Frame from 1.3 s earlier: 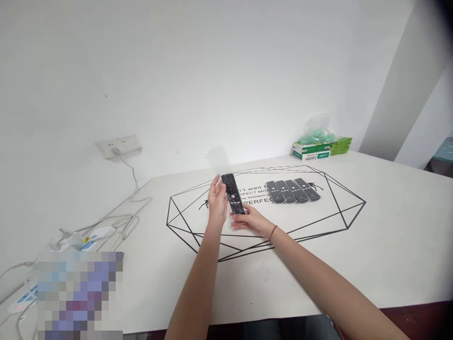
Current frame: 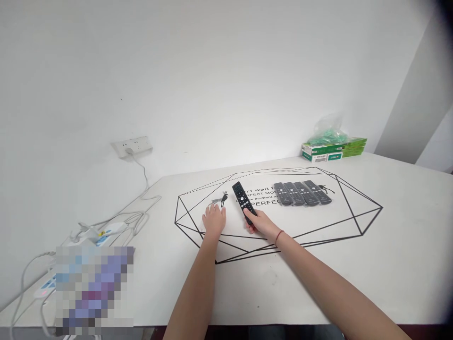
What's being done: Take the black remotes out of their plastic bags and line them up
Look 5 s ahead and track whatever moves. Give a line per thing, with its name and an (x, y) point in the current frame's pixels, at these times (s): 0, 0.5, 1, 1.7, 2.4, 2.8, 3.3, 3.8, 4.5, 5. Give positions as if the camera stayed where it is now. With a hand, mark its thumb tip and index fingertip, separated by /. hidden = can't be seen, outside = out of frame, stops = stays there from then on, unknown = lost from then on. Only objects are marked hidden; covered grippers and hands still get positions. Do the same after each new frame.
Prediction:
black remote control: (245, 204) (245, 203) (247, 203) (247, 202) (247, 197) (248, 196) (244, 200) (245, 201) (236, 215) (232, 206)
left hand: (224, 208)/(219, 205) (230, 210)/(220, 206) (233, 211)/(223, 207) (232, 212)/(221, 208) (243, 200)/(249, 198) (245, 200)/(251, 199) (244, 200)/(250, 206) (243, 200)/(246, 204) (236, 212)/(233, 213) (235, 218)/(234, 220)
right hand: (244, 208)/(248, 220) (248, 203)/(246, 218) (253, 200)/(246, 217) (254, 201)/(246, 216) (255, 201)/(243, 211) (255, 202)/(245, 212) (249, 203)/(245, 211) (248, 205)/(243, 212) (252, 212)/(255, 212) (248, 220)/(249, 218)

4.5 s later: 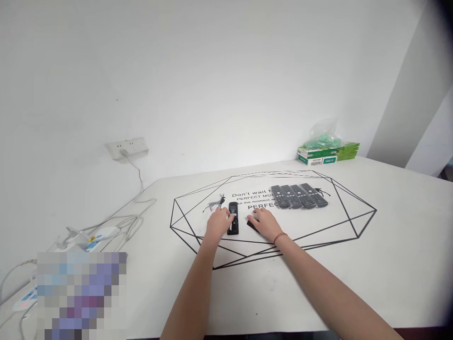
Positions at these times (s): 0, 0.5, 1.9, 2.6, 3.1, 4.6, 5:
black remote control: (233, 218) (229, 209) (222, 207) stops
black remote control: (279, 196) (279, 196) (279, 196) (279, 196) (279, 196) (258, 206) (237, 200)
clear plastic bag: (279, 196) (279, 196) (279, 196) (279, 196) (279, 196) (256, 205) (235, 200)
black battery cover: (252, 224) (249, 222) (238, 226) (221, 227) (222, 228) hidden hidden
left hand: (233, 215)/(230, 217) (232, 221)/(231, 224) (225, 215)/(226, 216) (211, 221)/(216, 215) (214, 222)/(219, 215) (235, 210)/(236, 212) (230, 205)/(237, 203)
right hand: (249, 215)/(252, 215) (245, 223)/(246, 221) (240, 233)/(235, 224) (221, 233)/(217, 227) (221, 233)/(219, 226) (250, 209)/(257, 201) (230, 221)/(241, 204)

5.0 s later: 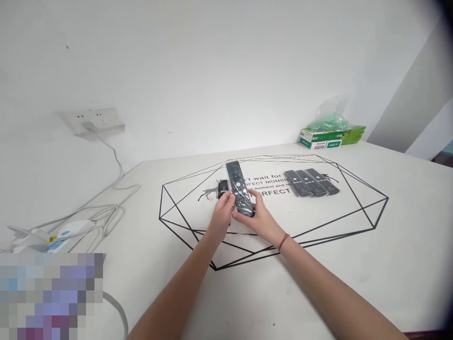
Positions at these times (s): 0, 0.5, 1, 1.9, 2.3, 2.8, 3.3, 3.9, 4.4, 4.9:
black remote control: (239, 188) (232, 193) (227, 210) (245, 202) (243, 200) (241, 198) (243, 195) (243, 196) (229, 191) (249, 220)
clear plastic bag: (239, 188) (228, 180) (181, 184) (204, 199) (205, 203) stops
black battery cover: hidden hidden hidden hidden hidden hidden hidden (248, 216) (261, 211) (266, 208)
left hand: (235, 195)/(242, 192) (228, 190)/(233, 184) (173, 181)/(174, 175) (207, 198)/(205, 193) (235, 199)/(239, 209) (237, 198)/(239, 209) (237, 197)/(242, 201) (242, 200)/(244, 200) (229, 194)/(230, 191) (249, 215)/(247, 213)
right hand: (236, 215)/(246, 192) (231, 221)/(229, 217) (239, 236)/(239, 227) (247, 223)/(251, 220) (242, 219)/(245, 218) (238, 216)/(238, 214) (255, 198)/(243, 212) (246, 204)/(244, 211) (256, 201)/(257, 208) (261, 207)/(264, 209)

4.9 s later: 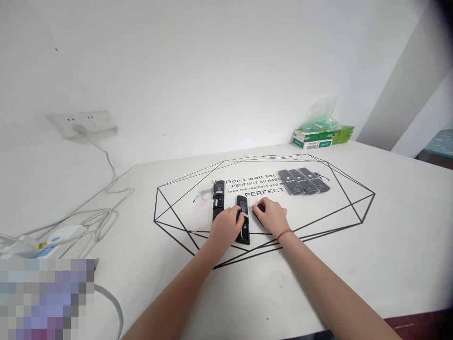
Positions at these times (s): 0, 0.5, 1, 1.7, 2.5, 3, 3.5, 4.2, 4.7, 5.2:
black remote control: (243, 219) (241, 217) (229, 195) stops
black remote control: (290, 182) (290, 182) (290, 182) (290, 182) (281, 183) (231, 189) (223, 191) (229, 203) (243, 195) (242, 198)
clear plastic bag: (290, 182) (290, 182) (290, 182) (290, 182) (281, 183) (231, 189) (219, 181) (208, 173) (190, 196) (198, 200)
black battery cover: (260, 207) (259, 209) (250, 213) (231, 221) stops
left hand: (243, 214)/(242, 212) (249, 241)/(246, 234) (233, 210)/(235, 207) (214, 202)/(221, 199) (224, 206)/(231, 205) (234, 197)/(240, 201) (219, 188)/(227, 184) (222, 188)/(228, 183) (192, 191)/(189, 187) (202, 201)/(202, 197)
right hand: (255, 205)/(258, 208) (255, 207)/(257, 201) (249, 214)/(245, 213) (238, 227)/(230, 219) (281, 195)/(288, 189) (238, 213)/(239, 204) (229, 231)/(227, 221) (235, 226)/(236, 218) (250, 216)/(252, 213) (250, 218)/(251, 215)

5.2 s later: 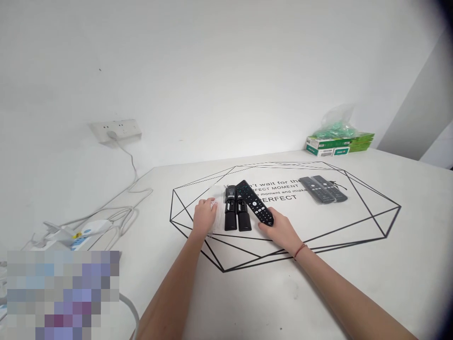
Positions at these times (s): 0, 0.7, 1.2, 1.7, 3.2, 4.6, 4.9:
black battery cover: hidden hidden (265, 216) (262, 219) (282, 214) (258, 223) (258, 223)
left hand: (215, 204)/(215, 200) (255, 209)/(258, 211) (255, 207)/(259, 209) (256, 205)/(258, 204) (260, 212)/(256, 211) (259, 220)/(258, 218) (257, 217)/(255, 217)
right hand: (262, 224)/(264, 221) (258, 211)/(251, 217) (261, 212)/(263, 208) (260, 209)/(253, 216) (276, 216)/(275, 207) (300, 201)/(306, 189) (307, 201)/(309, 192)

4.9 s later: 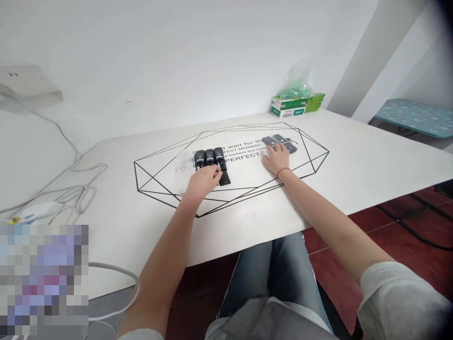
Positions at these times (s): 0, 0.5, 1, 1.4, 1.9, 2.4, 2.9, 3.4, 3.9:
black remote control: (273, 144) (275, 149) (206, 150) (208, 164) (222, 159) (226, 158) (234, 149) (230, 150) (227, 148)
clear plastic bag: (273, 144) (275, 149) (206, 150) (192, 134) (172, 165) (183, 170) stops
black battery cover: hidden hidden hidden hidden hidden hidden hidden (236, 165) (246, 166)
left hand: (222, 173)/(222, 174) (222, 172)/(222, 174) (212, 151)/(219, 152) (200, 145)/(200, 139) (157, 138)/(165, 140) (185, 163)/(176, 161) (229, 150)/(232, 156) (233, 150)/(234, 156) (227, 147)/(230, 152)
right hand: (266, 157)/(268, 149) (271, 161)/(281, 151) (215, 167)/(215, 162) (212, 178)/(210, 177) (227, 177)/(228, 173) (226, 175)/(230, 172) (236, 152)/(236, 155) (234, 152)/(232, 163) (241, 157)/(241, 168)

